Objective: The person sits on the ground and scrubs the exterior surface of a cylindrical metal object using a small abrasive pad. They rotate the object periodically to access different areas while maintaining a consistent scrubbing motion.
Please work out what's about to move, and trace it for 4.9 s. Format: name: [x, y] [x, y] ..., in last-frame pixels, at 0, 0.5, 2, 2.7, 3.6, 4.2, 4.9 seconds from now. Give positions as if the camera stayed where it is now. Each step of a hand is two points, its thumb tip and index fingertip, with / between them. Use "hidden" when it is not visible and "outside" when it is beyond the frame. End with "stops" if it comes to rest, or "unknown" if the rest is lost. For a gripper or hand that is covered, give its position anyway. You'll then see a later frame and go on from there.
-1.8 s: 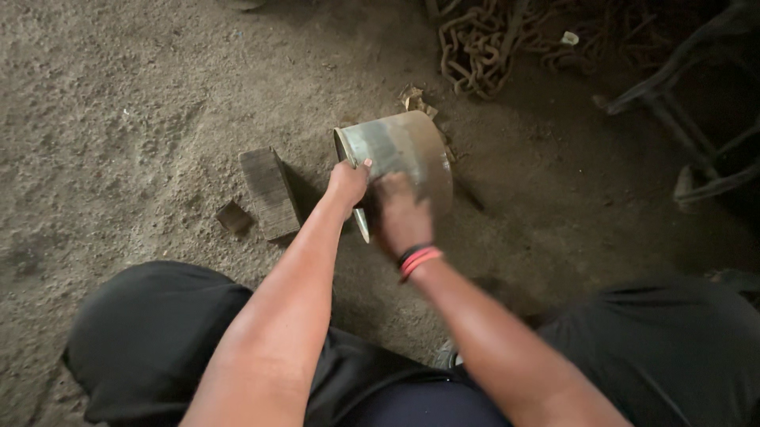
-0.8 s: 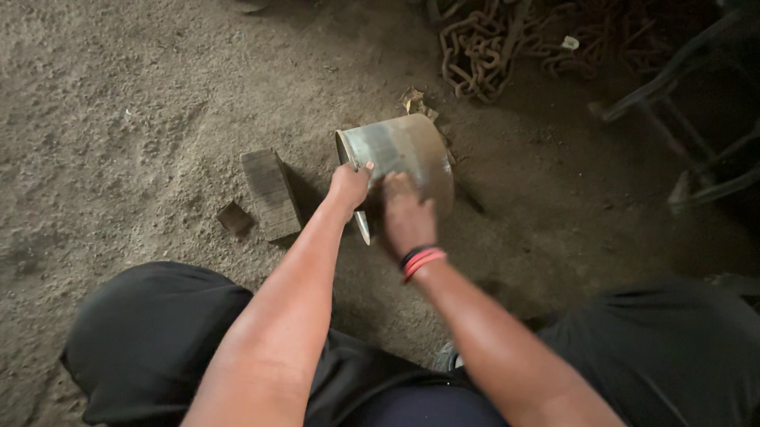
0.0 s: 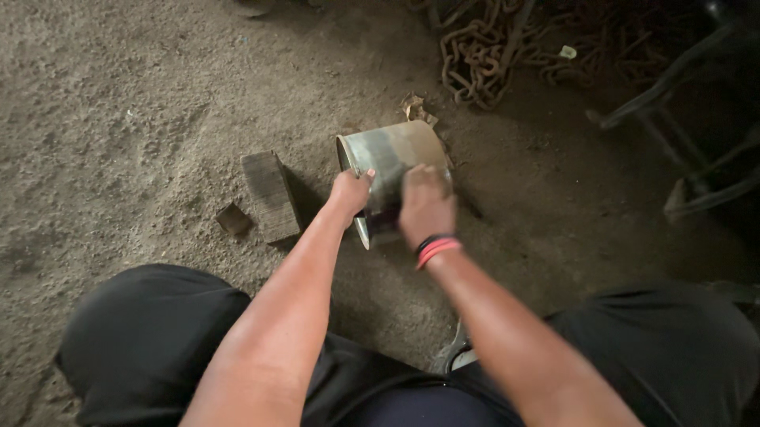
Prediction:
small abrasive pad: [423, 177] [428, 175] [439, 167] [393, 191] [445, 169] [416, 179] [387, 196]
right hand: [412, 193]/[414, 163] [416, 193]/[418, 165] [430, 186]/[433, 159] [388, 216]/[384, 186] [434, 182]/[438, 155] [406, 193]/[407, 172] [382, 218]/[382, 188]

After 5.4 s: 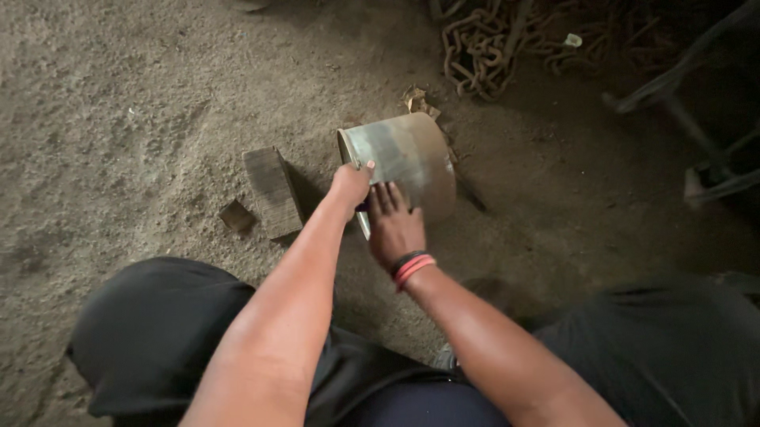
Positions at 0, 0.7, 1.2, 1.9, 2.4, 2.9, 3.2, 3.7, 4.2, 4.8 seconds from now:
small abrasive pad: [384, 196] [437, 161] [431, 167] [446, 161] [449, 158] [451, 161] [383, 191] [387, 190] [385, 195] [409, 181]
right hand: [381, 219]/[378, 189] [430, 182]/[432, 154] [422, 185]/[424, 159] [436, 175]/[440, 150] [439, 177]/[444, 148] [439, 179]/[442, 150] [376, 218]/[379, 185] [383, 213]/[383, 184] [394, 212]/[392, 181] [405, 200]/[405, 173]

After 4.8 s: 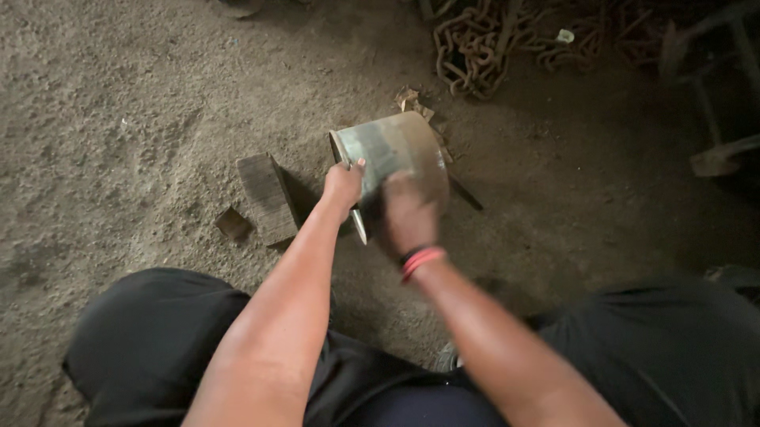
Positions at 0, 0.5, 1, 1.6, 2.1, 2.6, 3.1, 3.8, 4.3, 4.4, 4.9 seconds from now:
small abrasive pad: [401, 184] [401, 184] [380, 196] [413, 180] [412, 178] [406, 178] [395, 185] [451, 161] [439, 159] stops
right hand: [398, 203]/[397, 176] [400, 202]/[401, 178] [383, 218]/[383, 184] [409, 191]/[407, 165] [405, 193]/[405, 165] [402, 193]/[402, 167] [393, 204]/[392, 176] [437, 174]/[443, 150] [428, 180]/[431, 149] stops

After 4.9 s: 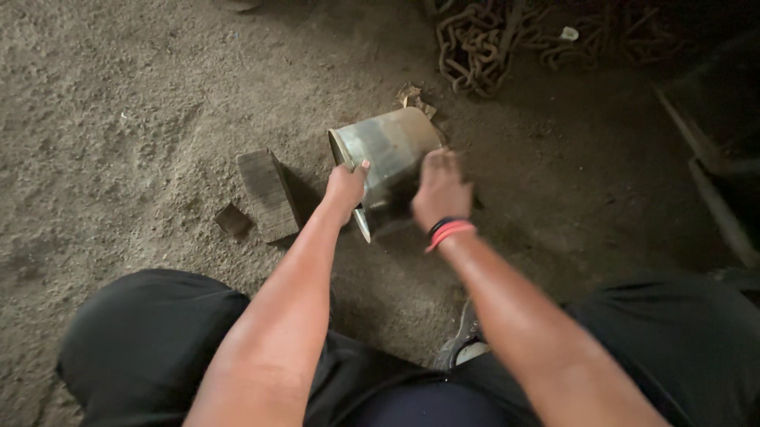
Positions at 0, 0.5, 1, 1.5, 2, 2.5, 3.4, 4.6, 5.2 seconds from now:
rusty cylindrical metal container: [391, 171] [392, 169] [393, 171] [392, 169] [391, 170] [393, 170] [393, 158] [391, 159] [393, 150]
small abrasive pad: [441, 161] [448, 157] [448, 156] [447, 153] [439, 157] [436, 158] [404, 168] [401, 112] [414, 131]
left hand: [367, 162]/[365, 177] [368, 162]/[364, 175] [367, 162]/[364, 175] [368, 163]/[366, 174] [367, 164]/[364, 175] [369, 164]/[364, 175] [357, 124]/[350, 139] [360, 147]/[351, 159] [362, 123]/[352, 136]
right hand: [429, 181]/[433, 152] [435, 171]/[440, 143] [437, 173]/[441, 145] [433, 173]/[436, 146] [428, 180]/[431, 152] [424, 180]/[427, 150] [392, 187]/[392, 158] [386, 120]/[389, 118] [395, 150]/[405, 123]

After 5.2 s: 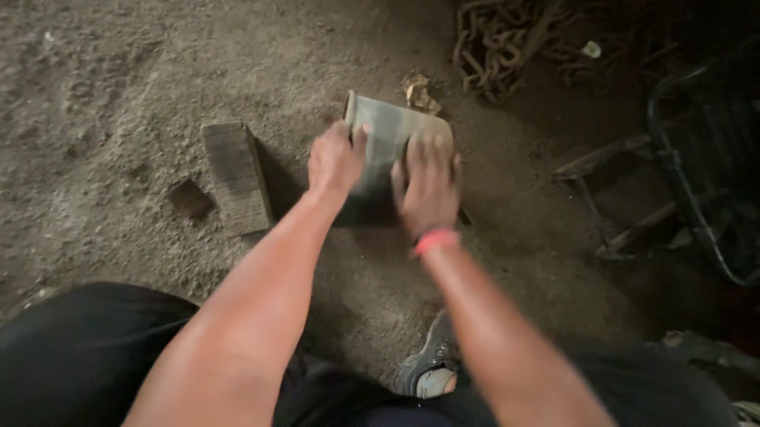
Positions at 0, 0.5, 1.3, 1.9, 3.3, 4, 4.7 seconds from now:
small abrasive pad: [425, 152] [427, 161] [428, 186] [428, 127] [426, 131] [432, 133] [433, 141]
left hand: [365, 126]/[350, 137] [366, 112]/[352, 121] [368, 107]/[356, 123] [353, 140]/[344, 152] [352, 152]/[345, 163] [356, 145]/[346, 158] [356, 137]/[346, 152]
right hand: [400, 169]/[416, 140] [399, 178]/[417, 147] [400, 201]/[419, 172] [406, 130]/[419, 119] [403, 136]/[417, 138] [410, 138]/[427, 117] [412, 150]/[434, 125]

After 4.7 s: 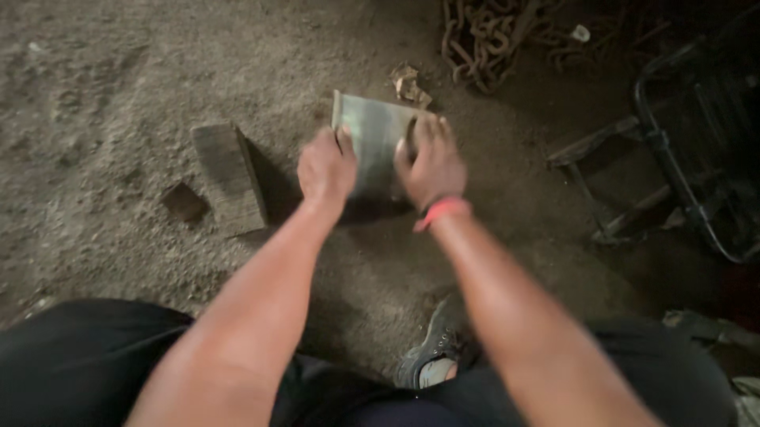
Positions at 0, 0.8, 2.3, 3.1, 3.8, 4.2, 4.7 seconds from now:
rusty cylindrical metal container: [384, 158] [383, 159] [385, 158] [380, 165] [385, 162] [383, 160] [384, 177]
small abrasive pad: [423, 132] [419, 130] [422, 139] [417, 136] [409, 158] [398, 136] [409, 129]
left hand: [345, 130]/[337, 146] [344, 142]/[336, 156] [345, 130]/[340, 143] [343, 142]/[342, 152] [345, 127]/[343, 139] [343, 140]/[340, 152] [346, 162]/[342, 173]
right hand: [402, 141]/[423, 115] [392, 138]/[416, 117] [393, 154]/[419, 125] [386, 150]/[417, 120] [377, 174]/[402, 144] [375, 150]/[385, 125] [385, 126]/[396, 126]

